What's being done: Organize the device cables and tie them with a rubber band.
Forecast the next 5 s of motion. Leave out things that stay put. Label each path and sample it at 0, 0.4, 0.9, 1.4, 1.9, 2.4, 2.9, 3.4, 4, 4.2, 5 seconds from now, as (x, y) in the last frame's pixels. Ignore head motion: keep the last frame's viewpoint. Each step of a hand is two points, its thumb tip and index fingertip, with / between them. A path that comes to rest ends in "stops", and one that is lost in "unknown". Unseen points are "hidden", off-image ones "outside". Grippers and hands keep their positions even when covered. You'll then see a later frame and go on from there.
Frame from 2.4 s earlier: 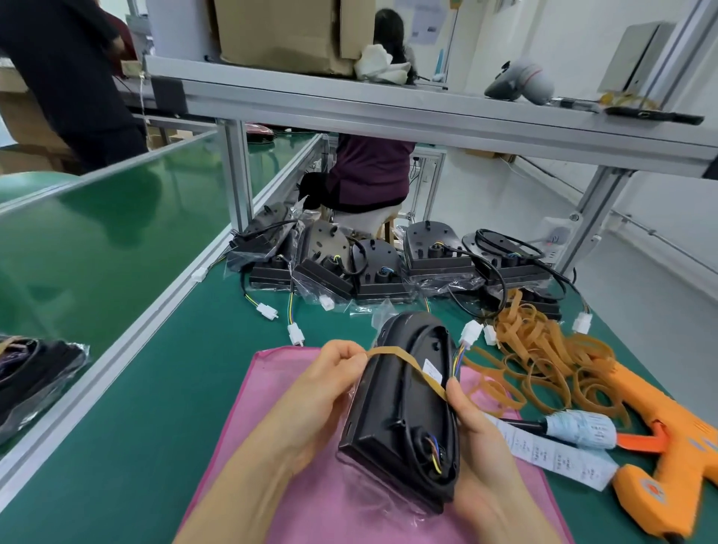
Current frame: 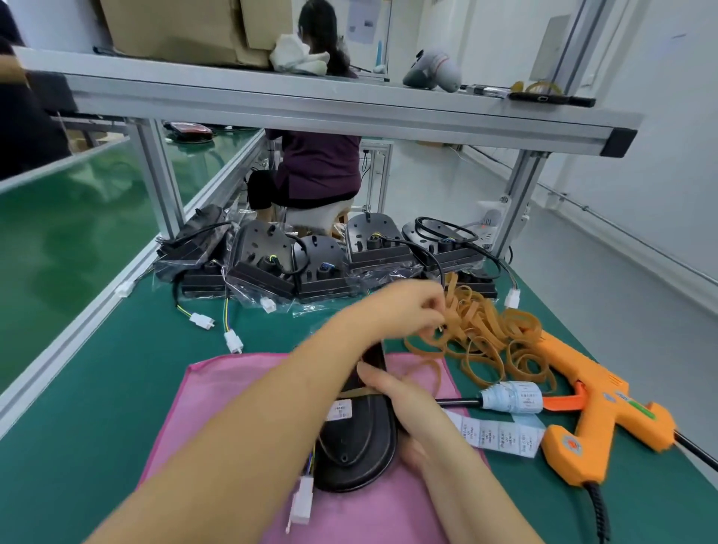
black device with coiled cable: (355, 426) (320, 429) (318, 436) (341, 433) (357, 427) (361, 419) (352, 418) (345, 423) (345, 418) (340, 418) (337, 416)
tan rubber band: (357, 393) (320, 435) (322, 447) (338, 431) (357, 419) (359, 409) (347, 406) (343, 412) (343, 410) (338, 413) (335, 413)
tan rubber band: (440, 325) (337, 292) (350, 337) (359, 337) (348, 334) (347, 326) (360, 349) (332, 359) (341, 357) (336, 359) (335, 360)
left hand: (439, 317)/(438, 318) (328, 286)/(333, 286) (340, 330)/(345, 332) (351, 321)/(353, 327) (303, 336)/(293, 335) (295, 326)/(289, 333) (339, 333)/(326, 342) (278, 356)/(275, 363) (291, 372)/(286, 379) (289, 380)/(281, 385) (316, 393)/(307, 363)
right hand: (354, 375)/(352, 376) (333, 402)/(351, 341) (335, 405)/(326, 372) (351, 392)/(352, 389) (376, 387)/(369, 371) (379, 379)/(376, 364) (365, 373)/(367, 370) (365, 380)/(360, 369) (367, 382)/(371, 359) (358, 383)/(368, 358) (362, 377)/(366, 353)

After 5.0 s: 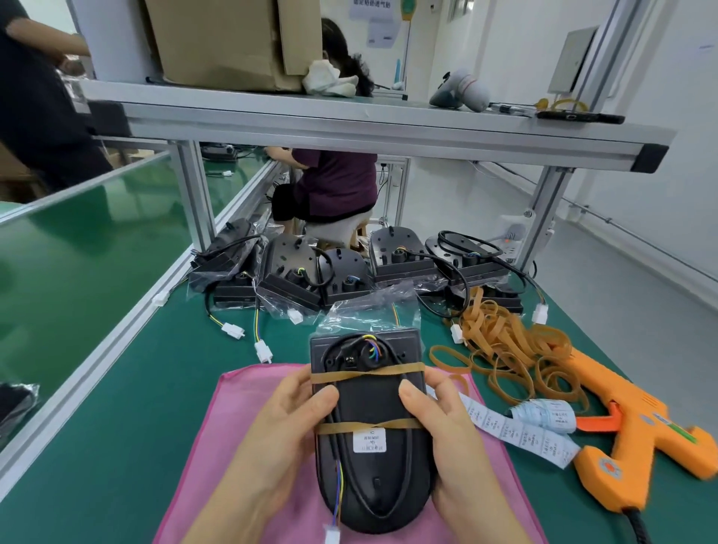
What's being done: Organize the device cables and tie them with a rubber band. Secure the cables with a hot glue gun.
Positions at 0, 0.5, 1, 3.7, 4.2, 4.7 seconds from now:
black device with coiled cable: (370, 428) (372, 438) (380, 429) (372, 444) (362, 436) (349, 415)
tan rubber band: (368, 425) (371, 431) (380, 424) (387, 431) (377, 424) (364, 403)
tan rubber band: (368, 372) (369, 380) (384, 374) (370, 387) (360, 379) (346, 363)
orange hot glue gun: (638, 418) (638, 418) (638, 418) (692, 398) (696, 367) (526, 375)
left hand: (349, 404)/(339, 374) (333, 337)/(331, 341) (315, 327)/(337, 348) (363, 429)/(365, 423) (353, 422)/(351, 416) (340, 397)/(340, 395)
right hand: (396, 390)/(398, 366) (401, 392)/(379, 381) (418, 389)/(380, 380) (655, 425)/(664, 423) (653, 393)/(648, 410) (547, 435)/(530, 435)

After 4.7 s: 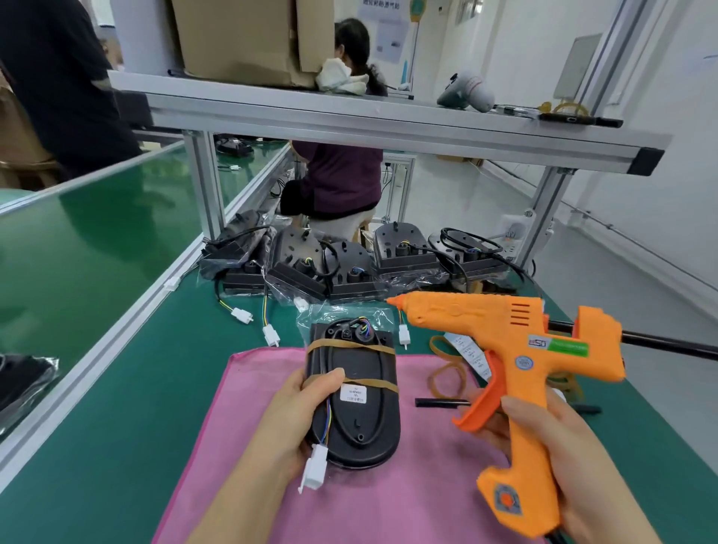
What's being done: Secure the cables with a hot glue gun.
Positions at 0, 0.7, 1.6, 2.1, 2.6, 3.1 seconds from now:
orange hot glue gun: (519, 350) (505, 368) (493, 376) (491, 374) (505, 377) (493, 359)
right hand: (537, 409)/(521, 406) (491, 428)/(473, 403) (477, 435)/(465, 404) (457, 434)/(463, 404) (489, 438)/(476, 415) (472, 417)/(463, 391)

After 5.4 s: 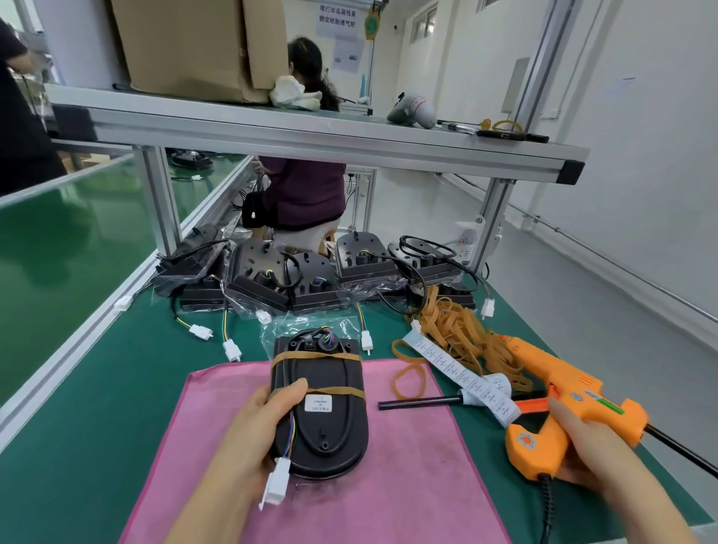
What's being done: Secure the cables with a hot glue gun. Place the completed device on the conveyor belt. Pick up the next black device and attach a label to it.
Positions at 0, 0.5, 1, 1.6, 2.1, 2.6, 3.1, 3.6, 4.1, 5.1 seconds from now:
black device with coiled cable: (319, 404) (317, 401) (315, 417) (276, 415) (93, 327) outside outside outside stops
tan rubber band: (332, 390) (329, 388) (328, 408) (272, 411) (63, 321) outside outside outside stops
tan rubber band: (316, 354) (312, 354) (319, 369) (305, 379) (105, 326) outside outside outside stops
black device with cable: (259, 274) (259, 274) (259, 274) (259, 274) (259, 274) (259, 274) (259, 274) (259, 274) (253, 268) (269, 291)
left hand: (310, 387)/(319, 386) (305, 383)/(312, 383) (301, 397)/(313, 396) (227, 337)/(265, 359) (134, 349)/(136, 340) outside outside (86, 376)/(73, 348) (226, 305)/(224, 297) (211, 285)/(247, 300)

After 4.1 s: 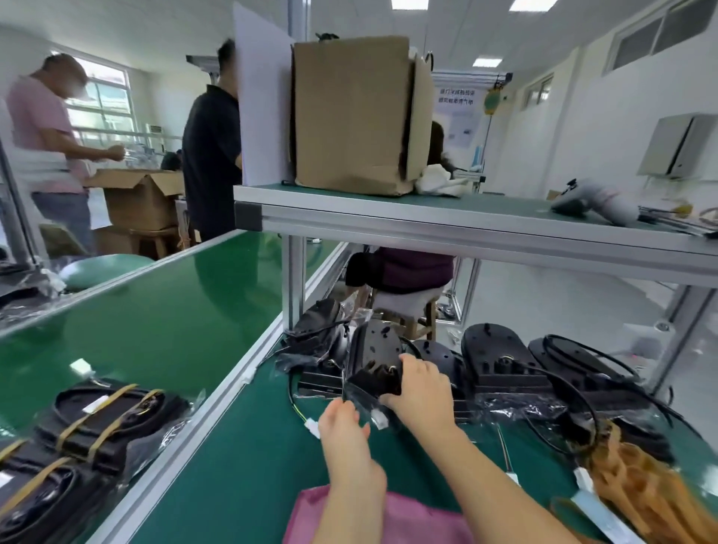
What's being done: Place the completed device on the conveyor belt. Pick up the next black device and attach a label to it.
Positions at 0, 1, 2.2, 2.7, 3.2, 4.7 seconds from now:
black device with cable: (376, 361) (410, 419) outside outside outside outside
strip of white labels on a roll: (606, 518) (606, 518) (606, 518) outside outside outside
left hand: (348, 408)/(345, 395) (340, 389)/(371, 407) outside/(412, 526) outside/(431, 543) outside (523, 521)/(510, 533)
right hand: (378, 394)/(400, 358) (416, 456)/(412, 386) outside outside outside outside

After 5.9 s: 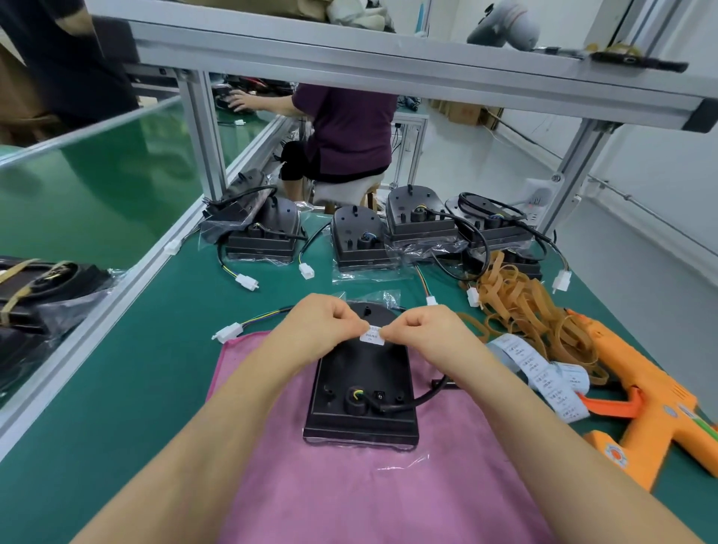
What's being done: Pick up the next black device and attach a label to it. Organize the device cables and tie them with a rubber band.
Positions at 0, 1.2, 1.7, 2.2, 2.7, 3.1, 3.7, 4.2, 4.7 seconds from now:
black device with cable: (363, 376) (363, 376) (363, 377) (369, 372) (371, 318) (377, 311) (394, 318) (396, 329) (396, 323)
small white label: (372, 335) (371, 346) (368, 346) (378, 339) (376, 291) (383, 284) (401, 292) (399, 302) (407, 294)
left hand: (366, 327)/(359, 335) (370, 329)/(347, 325) (342, 349)/(308, 383) (347, 358)/(341, 363) (347, 317)/(331, 308) (349, 311)/(336, 301) (368, 322)/(352, 306) (348, 227)/(354, 227) (354, 252)/(351, 254)
right hand: (376, 330)/(381, 342) (373, 334)/(396, 337) (422, 378)/(445, 414) (410, 370)/(402, 360) (403, 314)/(397, 303) (403, 292)/(398, 287) (413, 283)/(391, 292) (414, 296)/(391, 299) (418, 288)/(397, 297)

